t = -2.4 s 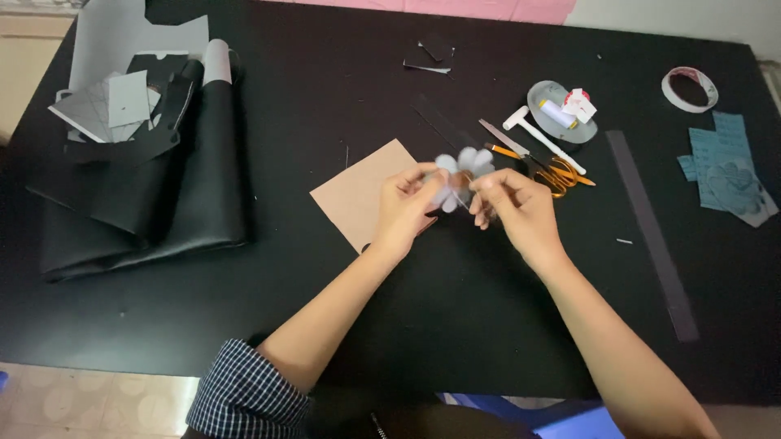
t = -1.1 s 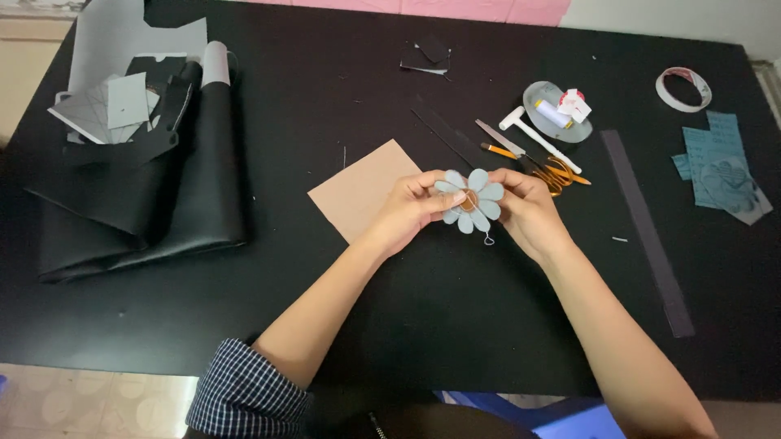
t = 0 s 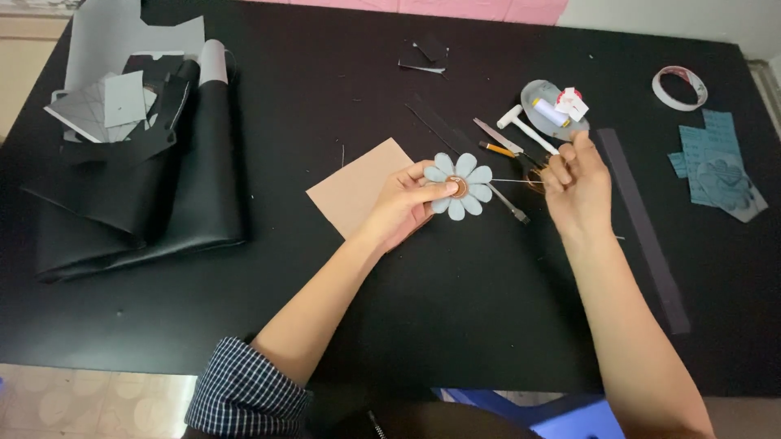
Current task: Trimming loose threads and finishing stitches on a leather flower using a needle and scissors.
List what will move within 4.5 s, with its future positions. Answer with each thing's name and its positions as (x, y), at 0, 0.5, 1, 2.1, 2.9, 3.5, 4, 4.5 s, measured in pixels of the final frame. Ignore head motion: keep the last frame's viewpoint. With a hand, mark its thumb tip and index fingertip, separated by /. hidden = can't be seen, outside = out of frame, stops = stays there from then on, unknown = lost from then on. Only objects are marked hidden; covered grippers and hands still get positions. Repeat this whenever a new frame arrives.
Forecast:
grey leather flower with brown center: (458, 187) (455, 184) (459, 185) (467, 193) (464, 194) (462, 197) stops
sewing needle with white thread: (574, 137) (602, 129) (619, 118) hidden hidden hidden hidden hidden
left hand: (458, 186)/(454, 169) (457, 184)/(449, 168) (453, 186)/(452, 178) (465, 187)/(467, 182) (461, 187)/(461, 182) (463, 194)/(460, 192) (465, 193)/(462, 199) (463, 188)/(458, 191)
right hand: (584, 131)/(572, 139) (609, 128)/(599, 133) (620, 121)/(605, 126) (493, 184)/(478, 184) (493, 195)/(475, 188) (490, 193)/(474, 188) (490, 190)/(476, 189) (483, 188)/(475, 185)

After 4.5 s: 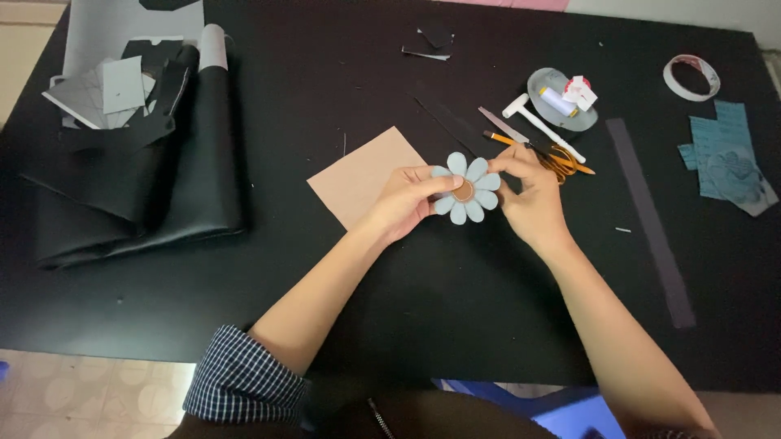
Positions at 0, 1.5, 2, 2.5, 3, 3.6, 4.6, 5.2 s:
grey leather flower with brown center: (464, 190) (465, 202) (467, 197) (473, 197) (467, 172) (467, 157) (445, 148) (448, 152)
sewing needle with white thread: hidden (477, 183) (474, 181) (471, 178) (468, 176) (472, 175) (514, 166) (485, 189)
left hand: (468, 178)/(463, 181) (471, 189)/(475, 187) (469, 184)/(471, 183) (475, 187)/(474, 183) (469, 175)/(470, 163) (457, 161)/(457, 160) (441, 154)/(432, 149) (450, 157)/(438, 164)
right hand: (488, 178)/(480, 175) (470, 195)/(467, 150) (483, 184)/(479, 140) (483, 181)/(475, 157) (468, 174)/(462, 188) (471, 182)/(476, 206) (516, 159)/(519, 172) (487, 187)/(482, 192)

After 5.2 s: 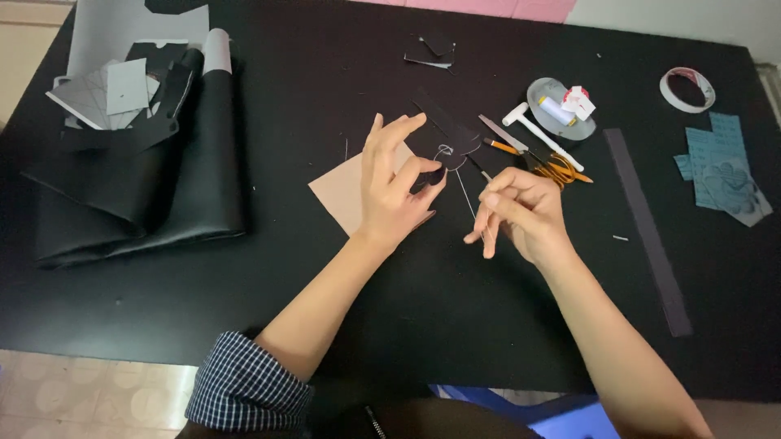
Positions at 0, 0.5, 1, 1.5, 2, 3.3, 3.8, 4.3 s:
grey leather flower with brown center: (447, 159) (440, 153) (396, 130) (457, 169) (463, 174) (468, 179) (467, 177) (457, 170)
sewing needle with white thread: (483, 195) (466, 209) (463, 210) (468, 174) (469, 175) (469, 181) (470, 183) (464, 176)
left hand: (449, 164)/(437, 170) (440, 158)/(428, 166) (393, 133)/(381, 144) (452, 162)/(440, 143) (455, 172)/(447, 157) (461, 177)/(466, 172) (454, 183)/(469, 179) (447, 172)/(452, 166)
right hand: (484, 194)/(480, 199) (468, 209)/(459, 212) (466, 211)/(458, 217) (478, 179)/(465, 181) (476, 185)/(467, 172) (474, 188)/(467, 184) (479, 185)/(475, 193) (473, 191)/(467, 200)

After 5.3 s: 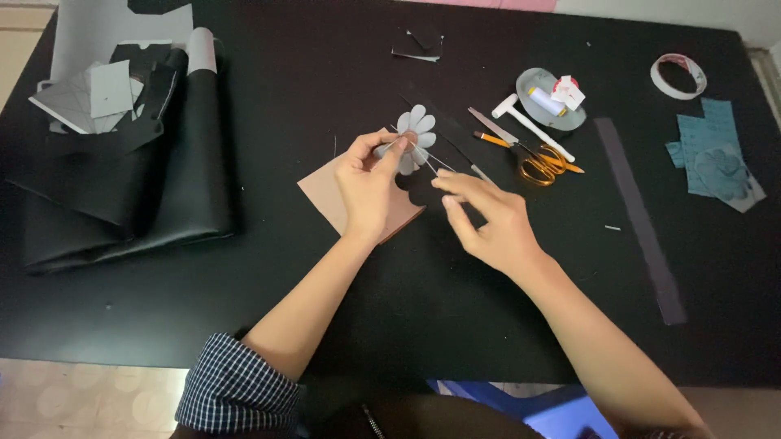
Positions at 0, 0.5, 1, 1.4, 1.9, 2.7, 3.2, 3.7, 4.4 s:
grey leather flower with brown center: (409, 139) (460, 186) (469, 191) (459, 189) (452, 170) (462, 203) (456, 190) stops
sewing needle with white thread: (404, 135) hidden hidden hidden (496, 150) (517, 142) (548, 130) (576, 124) (597, 121)
left hand: (408, 138)/(402, 132) (457, 180)/(456, 165) (459, 187)/(462, 175) (453, 183)/(454, 173) (448, 170)/(447, 159) (459, 192)/(470, 173) (448, 181)/(459, 158) (454, 191)/(458, 150) (454, 188)/(456, 147)
right hand: (452, 197)/(436, 181) (493, 155)/(476, 151) (473, 176)/(475, 183) (475, 169)/(470, 173) (506, 143)/(505, 152) (523, 132)/(520, 149) (559, 123)/(552, 139) (587, 121)/(579, 137) (604, 117)/(593, 130)

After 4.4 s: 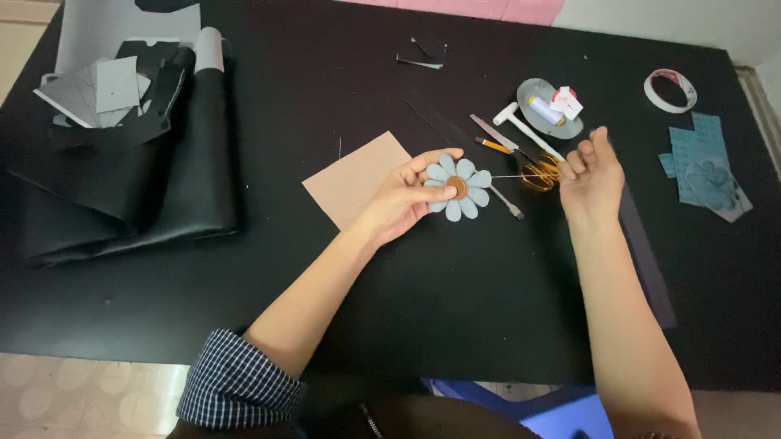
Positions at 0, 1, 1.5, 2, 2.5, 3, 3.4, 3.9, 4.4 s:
sewing needle with white thread: (596, 130) (521, 157) (481, 172) (480, 170) (474, 176) hidden hidden hidden hidden
left hand: (458, 191)/(460, 151) (457, 180)/(454, 162) (459, 177)/(452, 145) (460, 181)/(455, 154) (460, 185)/(457, 159) (462, 189)/(454, 170) (458, 187)/(449, 171) (455, 187)/(456, 169) (457, 188)/(456, 166)
right hand: (602, 127)/(592, 138) (482, 178)/(469, 172) (487, 171)/(480, 172) (481, 169)/(474, 173) (479, 178)/(473, 182) (479, 184)/(470, 185) (478, 186)/(468, 182) (476, 185)/(475, 184) (476, 182)/(476, 184)

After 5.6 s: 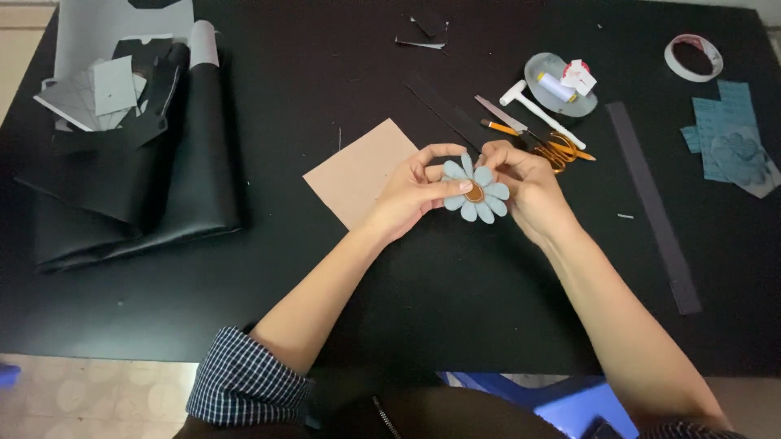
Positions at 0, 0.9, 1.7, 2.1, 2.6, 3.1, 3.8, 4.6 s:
grey leather flower with brown center: (475, 191) (466, 166) (439, 137) (439, 144) (405, 124) (434, 136) (465, 156) (465, 155)
sewing needle with white thread: hidden (472, 168) (484, 157) (525, 134) (506, 146) (481, 155) (470, 161) (470, 160)
left hand: (468, 186)/(465, 151) (471, 168)/(471, 155) (432, 137)/(436, 142) (431, 153)/(417, 109) (403, 130)/(392, 98) (428, 139)/(422, 135) (462, 163)/(460, 154) (464, 163)/(464, 155)
right hand: (481, 169)/(485, 176) (471, 167)/(472, 180) (487, 151)/(483, 168) (528, 127)/(527, 140) (511, 144)/(504, 150) (486, 158)/(474, 150) (473, 163)/(471, 156) (474, 164)/(469, 157)

